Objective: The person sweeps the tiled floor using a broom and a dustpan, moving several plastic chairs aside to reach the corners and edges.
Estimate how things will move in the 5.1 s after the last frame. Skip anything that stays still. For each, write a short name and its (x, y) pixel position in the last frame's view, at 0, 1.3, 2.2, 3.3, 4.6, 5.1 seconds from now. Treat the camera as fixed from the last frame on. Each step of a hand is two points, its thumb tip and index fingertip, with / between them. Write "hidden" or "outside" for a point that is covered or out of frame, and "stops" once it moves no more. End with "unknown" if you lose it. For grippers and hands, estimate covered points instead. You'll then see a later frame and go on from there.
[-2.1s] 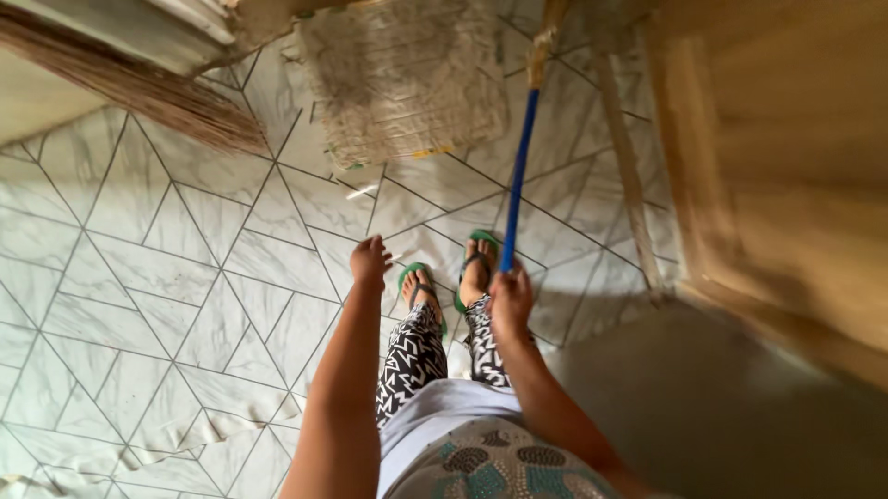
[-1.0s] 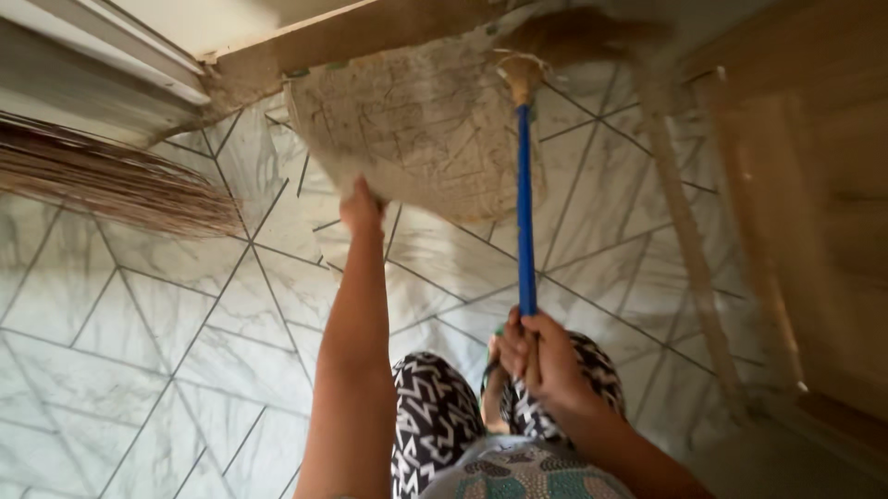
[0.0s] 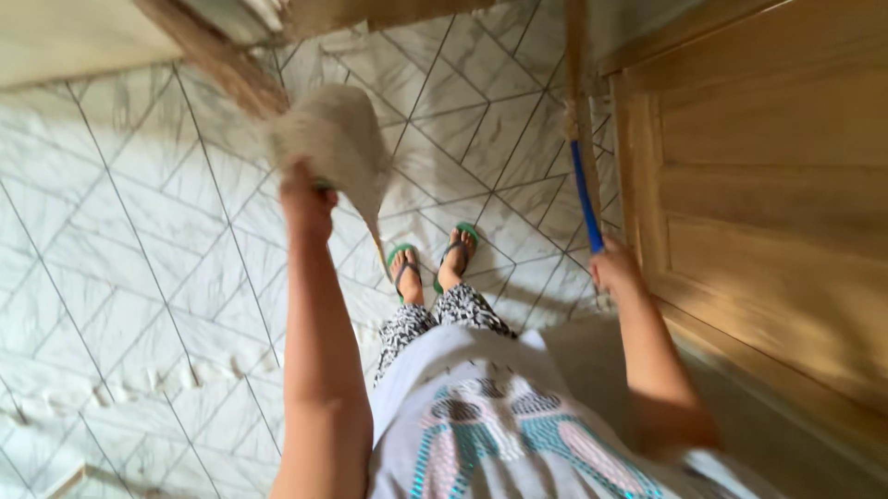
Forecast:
soft broom with blue handle: (574, 146) (405, 227) (642, 228) (549, 68) (473, 97) (461, 134)
beige woven floor mat: (340, 150) (226, 303) (453, 189) (484, 88) (370, 215) (350, 259)
left hand: (300, 155)/(315, 165) (200, 283)/(219, 286) (384, 168)/(391, 174) (430, 146)/(442, 160) (375, 250)/(389, 248) (348, 278)/(356, 275)
right hand: (592, 261)/(589, 244) (437, 284)/(447, 273) (647, 281)/(645, 288) (624, 116)/(613, 112) (503, 135)/(508, 138) (629, 124)/(605, 116)

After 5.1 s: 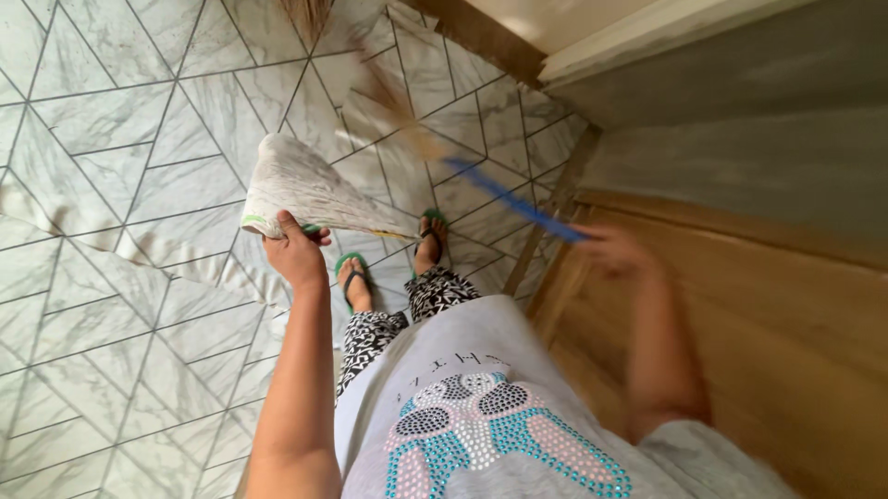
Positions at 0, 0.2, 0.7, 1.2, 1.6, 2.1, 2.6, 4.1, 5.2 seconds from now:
soft broom with blue handle: (458, 164) (541, 183) (235, 198) (501, 256) (293, 255) (552, 237) (493, 155) (407, 51) (520, 132)
beige woven floor mat: (308, 191) (281, 199) (198, 227) (228, 220) (206, 193) (257, 167) (303, 176) (360, 110) (359, 136)
left hand: (280, 210)/(286, 212) (250, 223)/(261, 222) (189, 254)/(189, 254) (185, 244)/(181, 244) (156, 224)/(155, 214) (185, 181)/(195, 180) (277, 183)/(287, 192) (369, 151)/(377, 164) (343, 168)/(349, 182)
right hand: (582, 247)/(569, 230) (567, 242)/(564, 239) (329, 271)/(322, 256) (468, 314)/(475, 305) (355, 306)/(348, 291) (547, 338)/(552, 323) (476, 200)/(476, 199) (474, 133)/(464, 112) (540, 205)/(532, 198)

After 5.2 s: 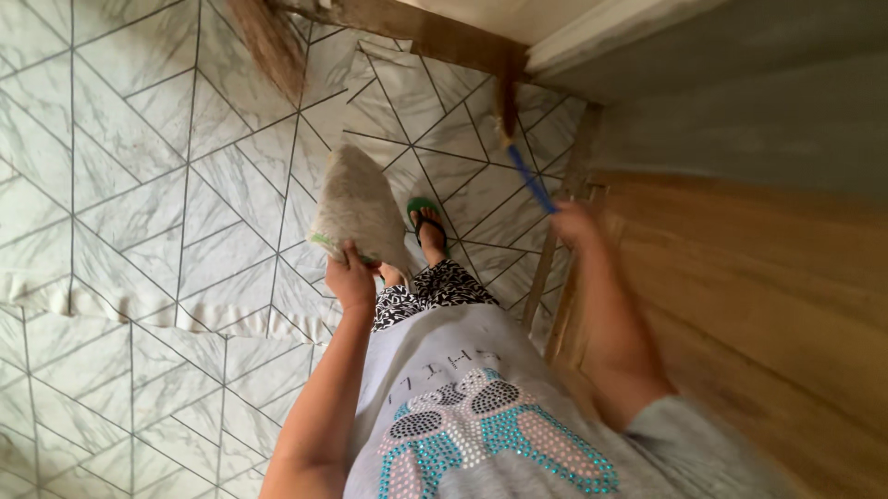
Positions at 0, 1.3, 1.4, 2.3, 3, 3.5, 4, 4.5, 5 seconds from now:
soft broom with blue handle: (512, 150) (385, 155) (409, 156) (574, 154) (554, 153) (538, 175) (456, 139) (350, 52) (368, 50)
beige woven floor mat: (357, 208) (395, 212) (392, 200) (451, 113) stops
brown stick broom: (266, 42) (266, 42) (266, 42) (266, 42) (266, 42) (266, 42) (266, 42) (266, 42) outside
left hand: (349, 240)/(358, 248) (417, 231)/(414, 231) (428, 226)/(409, 219) (346, 232)/(282, 241) (385, 253)/(336, 246) (383, 254)/(334, 247) (346, 171)/(338, 162) outside outside
right hand: (547, 217)/(538, 211) (494, 218)/(478, 203) (544, 229)/(526, 211) (659, 237)/(647, 214) (632, 231)/(622, 208) (606, 240)/(592, 222) (558, 205)/(540, 184) (433, 122)/(423, 115) (465, 148)/(451, 122)

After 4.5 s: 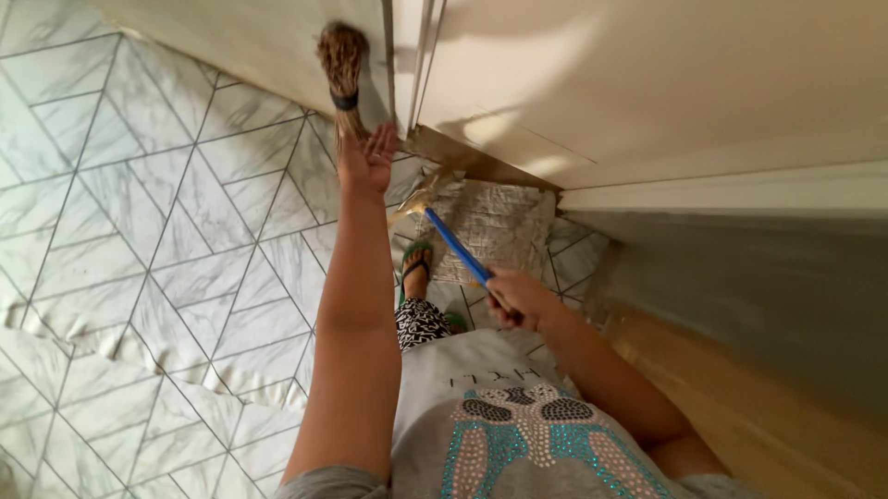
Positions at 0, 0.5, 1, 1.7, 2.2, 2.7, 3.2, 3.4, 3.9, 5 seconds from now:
soft broom with blue handle: (434, 220) (444, 212) (534, 253) (676, 402) (674, 400) (611, 351) (510, 276) (510, 270) (289, 239) (369, 177)
brown stick broom: (346, 97) (346, 120) (450, 244) (658, 278) (700, 285) (710, 289) (710, 289) (710, 289) (710, 289) hidden
left hand: (344, 133)/(362, 138) (327, 97)/(337, 83) (478, 234)/(500, 235) (695, 279)/(724, 285) (778, 280)/(763, 279) (502, 296)/(494, 294) (397, 380)/(382, 382) (375, 396)/(364, 400) (328, 403)/(321, 406) (300, 349)/(302, 346)
right hand: (490, 285)/(481, 271) (510, 304)/(500, 275) (587, 329)/(569, 316) (675, 497)/(660, 473) (670, 490)/(653, 470) (646, 423)/(637, 424) (575, 356)/(563, 328) (520, 316)/(520, 312) (355, 290)/(354, 282) (411, 255)/(407, 226)

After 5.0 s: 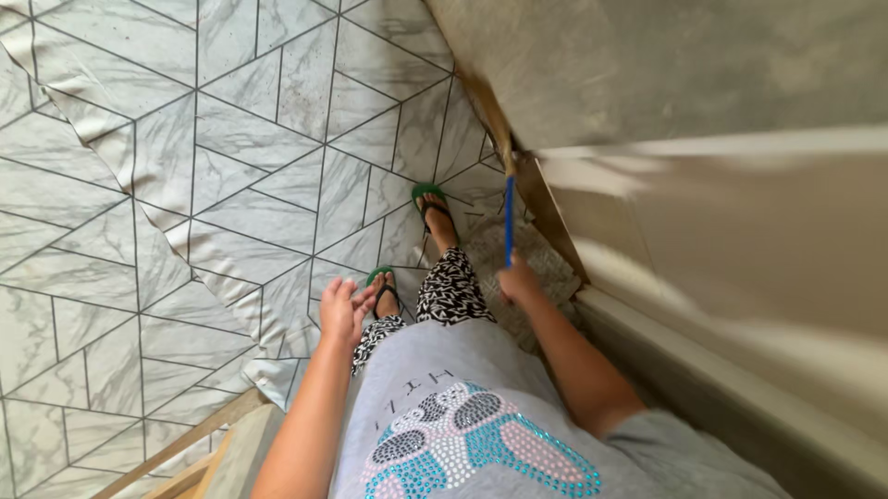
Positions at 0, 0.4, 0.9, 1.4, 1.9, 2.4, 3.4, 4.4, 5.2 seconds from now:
soft broom with blue handle: (509, 180) (434, 135) (396, 65) (343, 172) (341, 70) (284, 172) outside outside outside
left hand: (348, 283)/(341, 277) (395, 252)/(386, 252) (417, 206)/(409, 205) (397, 210)/(381, 209) (381, 247)/(366, 242) (392, 279)/(380, 269) (338, 223)/(326, 217) (292, 103)/(286, 95) outside
right hand: (497, 268)/(506, 241) (469, 212)/(467, 190) (443, 97)/(445, 115) (489, 213)/(481, 210) (414, 79)/(408, 79) (432, 196)/(414, 187) (304, 22)/(316, 38) outside (413, 12)/(419, 3)

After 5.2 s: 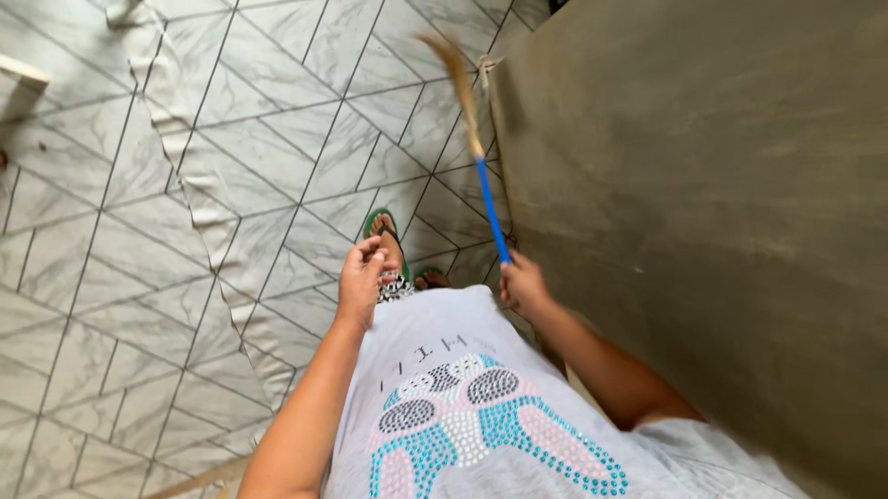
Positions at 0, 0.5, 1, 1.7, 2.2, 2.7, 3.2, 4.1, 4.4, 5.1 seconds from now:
soft broom with blue handle: (480, 161) (423, 66) (447, 91) (405, 118) outside (375, 233) outside (396, 355) (271, 216) (258, 260)
left hand: (379, 253)/(379, 239) (378, 226)/(379, 217) (367, 213)/(367, 204) (339, 202)/(340, 195) (341, 180)/(337, 173) (375, 174)/(362, 172) (399, 213)/(385, 213) (423, 321)/(401, 333) (371, 276)/(356, 280) (267, 237)/(246, 245)
right hand: (503, 264)/(507, 249) (455, 192)/(456, 174) (468, 199)/(474, 179) (409, 112)/(416, 116) (412, 53)/(417, 84) (426, 184)/(421, 187) outside (415, 294)/(418, 296) (296, 168)/(299, 152) (330, 210)/(335, 212)

